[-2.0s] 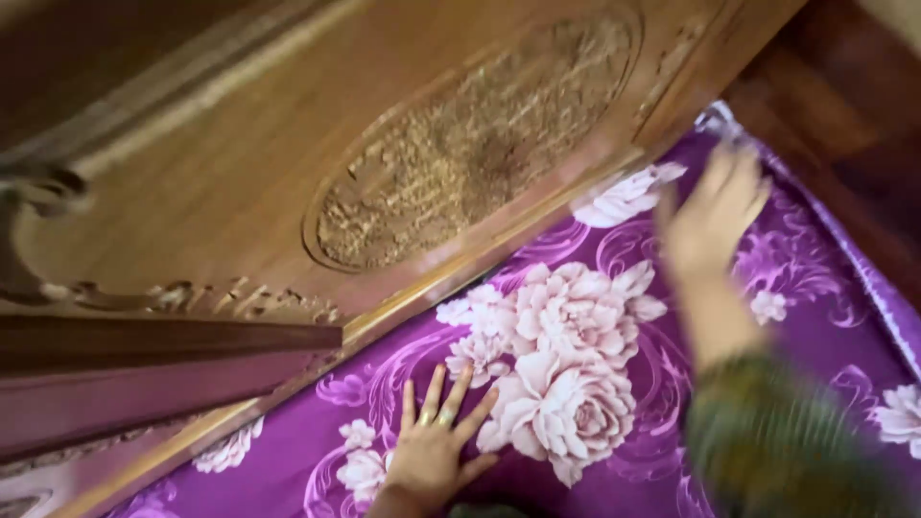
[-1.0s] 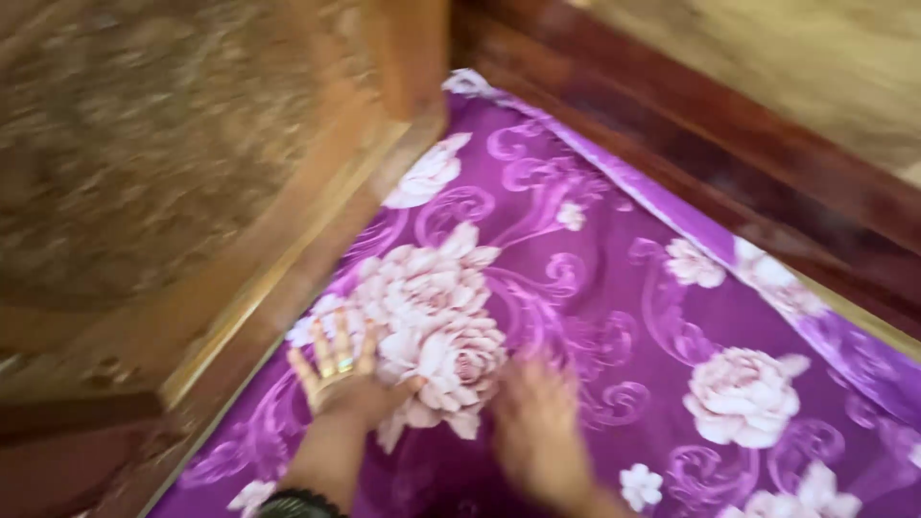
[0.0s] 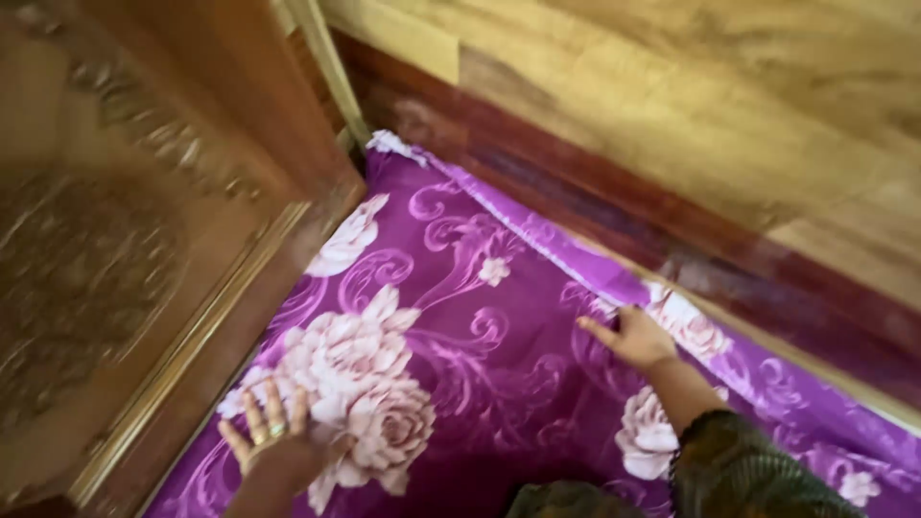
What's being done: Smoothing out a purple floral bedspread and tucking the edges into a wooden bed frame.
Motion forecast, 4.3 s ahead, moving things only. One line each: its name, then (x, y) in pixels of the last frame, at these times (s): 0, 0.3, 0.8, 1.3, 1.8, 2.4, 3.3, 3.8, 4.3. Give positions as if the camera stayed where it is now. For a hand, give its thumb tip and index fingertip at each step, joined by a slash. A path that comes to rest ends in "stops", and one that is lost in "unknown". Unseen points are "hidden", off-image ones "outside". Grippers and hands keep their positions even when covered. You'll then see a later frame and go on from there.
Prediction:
purple floral bedspread: (504, 367) (488, 357) (502, 361) (512, 343) (526, 337) (493, 309) (482, 295) (494, 310) (525, 327)
left hand: (353, 433)/(302, 368) (355, 427)/(301, 362) (494, 244)/(491, 209) (517, 229)/(496, 201) (508, 218)/(470, 205) (515, 199)/(487, 188) (452, 157)/(446, 161) (472, 231)/(463, 191) (446, 179)/(418, 153)
right hand: (580, 318)/(613, 319) (576, 320)/(602, 326) (544, 305)/(572, 283) (565, 264)/(596, 252) (575, 269)/(612, 274) (512, 227)/(529, 208) (507, 223)/(517, 208) (503, 224)/(509, 206) (579, 323)/(604, 285)

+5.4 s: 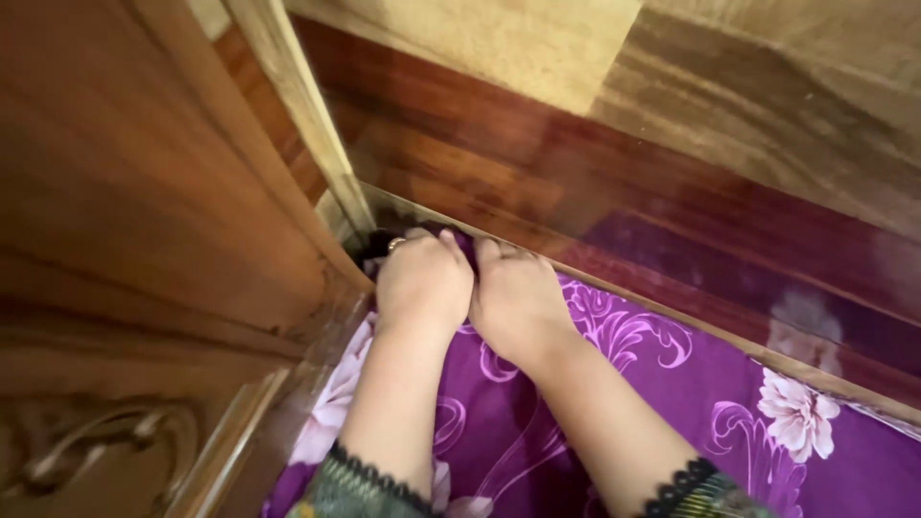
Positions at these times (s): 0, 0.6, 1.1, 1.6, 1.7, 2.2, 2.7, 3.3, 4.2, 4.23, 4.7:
purple floral bedspread: (518, 432) (486, 456) (522, 463) (510, 440) (511, 441) (651, 469) (585, 492) (605, 472) (597, 494) (597, 492) outside
left hand: (445, 234)/(426, 250) (404, 271)/(438, 282) (397, 285)/(426, 302) (495, 368)/(435, 296) (493, 360)/(432, 290) (484, 306)/(443, 259) (512, 320)/(503, 272) (517, 288)/(506, 280) (452, 433)/(429, 339) (452, 425)/(430, 334) (439, 392)/(414, 308)
right hand: (470, 271)/(474, 245) (482, 352)/(515, 295) (414, 273)/(422, 296) (408, 250)/(413, 271) (411, 244)/(413, 266) (502, 494)/(495, 421) (550, 343)/(576, 296) (631, 371)/(626, 322) (730, 413)/(722, 367) (730, 413)/(723, 367) outside/(508, 505)

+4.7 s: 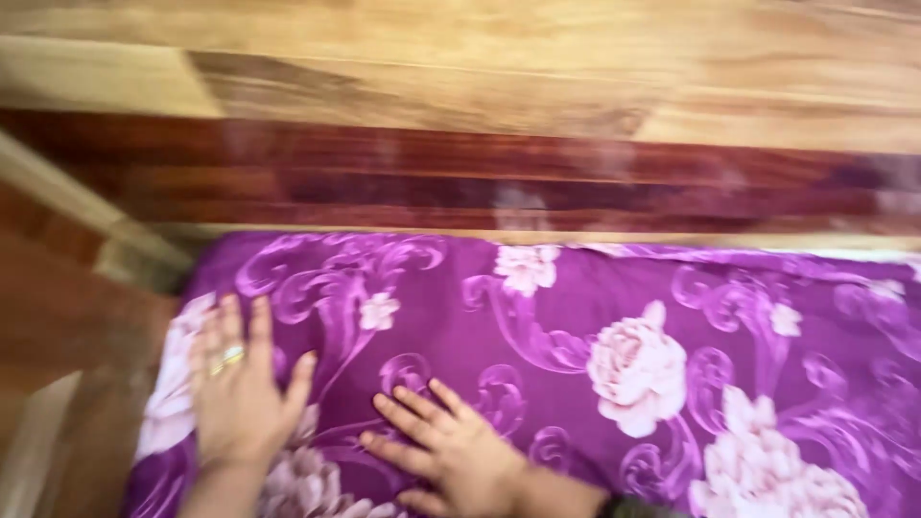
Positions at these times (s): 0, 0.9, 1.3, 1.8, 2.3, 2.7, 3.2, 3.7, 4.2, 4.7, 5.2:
purple floral bedspread: (547, 381) (590, 393) (497, 364) (601, 397) (601, 387) (597, 398) (494, 371) (601, 376) (520, 375) (497, 374) (666, 395)
left hand: (305, 360)/(253, 301) (563, 372)/(549, 317) (607, 399)/(587, 331) (593, 398)/(572, 331) (597, 364)/(583, 301) (635, 305)/(605, 265) (663, 304)/(601, 283) (581, 293)/(546, 245) (531, 283)/(514, 265) (341, 329)/(303, 272) (454, 412)/(431, 353)
right hand: (415, 478)/(382, 414) (759, 270)/(732, 280) (807, 261)/(794, 243) (686, 417)/(697, 380) (662, 301)/(687, 278) (668, 293)/(697, 279) (664, 289)/(682, 271) (654, 268)/(655, 260) (560, 350)/(574, 288) (560, 300)/(578, 262) (551, 371)/(573, 331)

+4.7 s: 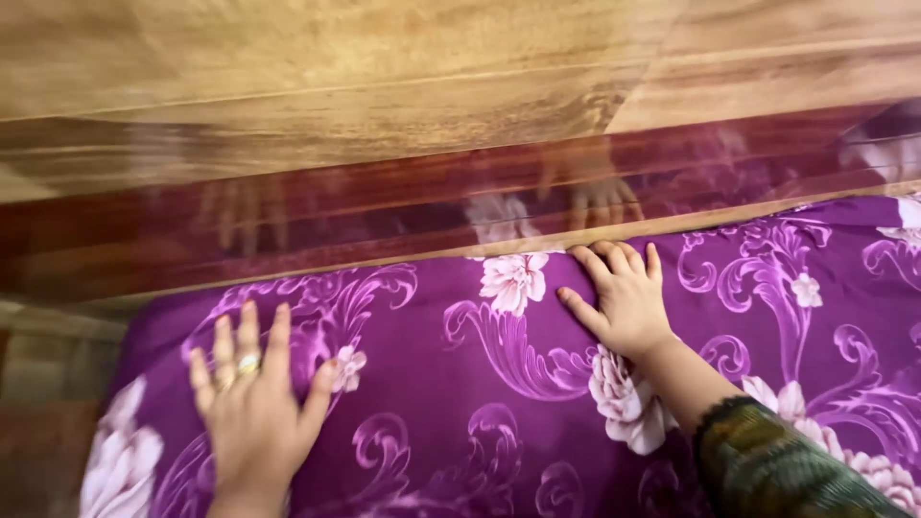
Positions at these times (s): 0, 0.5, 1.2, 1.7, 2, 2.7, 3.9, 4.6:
purple floral bedspread: (504, 388) (690, 389) outside outside outside (780, 492) outside outside
left hand: (331, 363)/(281, 307) (465, 430)/(432, 371) (444, 402)/(429, 353) (563, 511)/(599, 482) (749, 499)/(778, 418) (499, 420)/(543, 365) (470, 415)/(514, 363) (727, 473)/(763, 400)
right hand: (563, 293)/(579, 248) (562, 373)/(581, 326) outside outside (810, 462)/outside (642, 290)/(638, 318) outside (847, 444)/(900, 419)

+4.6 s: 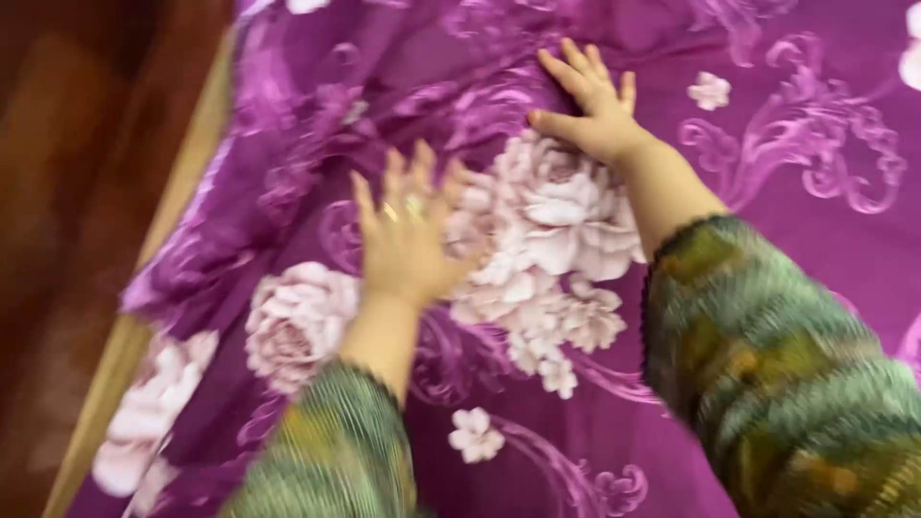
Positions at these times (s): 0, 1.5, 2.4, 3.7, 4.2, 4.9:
purple floral bedspread: (532, 273) (668, 186) (600, 156) (477, 86) (380, 216) (365, 285)
left hand: (486, 259)/(452, 180) (453, 248)/(424, 170) (480, 273)/(457, 204) (466, 209)/(446, 160) (259, 309)/(199, 307) (237, 332)/(198, 305)
right hand: (536, 123)/(546, 58) (729, 408)/(790, 396) (562, 118)/(625, 69) (376, 115)/(384, 114) (330, 80)/(313, 68) outside/(344, 1)

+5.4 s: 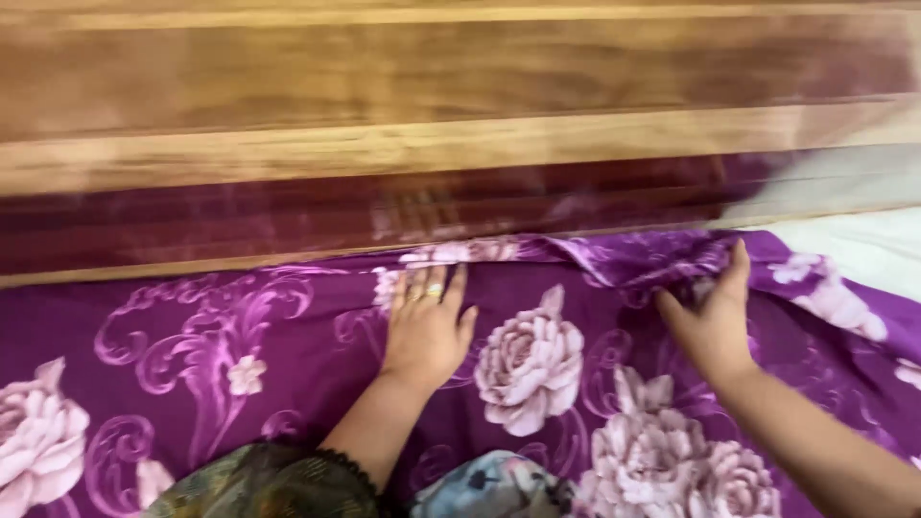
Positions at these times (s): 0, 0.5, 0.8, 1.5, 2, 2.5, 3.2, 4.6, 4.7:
purple floral bedspread: (504, 374) (455, 362) (429, 378) (459, 383) (459, 377) (447, 385) (438, 392) (424, 380) (439, 377)
left hand: (471, 309)/(456, 267) (386, 270)/(389, 275) (393, 267)/(397, 255) (449, 296)/(440, 260) (431, 282)/(411, 256) (453, 282)/(440, 270) (435, 266)/(432, 264) (415, 290)/(360, 270) (411, 289)/(374, 256)
right hand: (663, 297)/(738, 241) (396, 477)/(363, 458) (443, 329)/(457, 285) (484, 305)/(507, 272) (479, 260)/(514, 266) (503, 305)/(533, 299) (504, 302)/(532, 287) (457, 276)/(491, 261) (457, 280)/(495, 259)

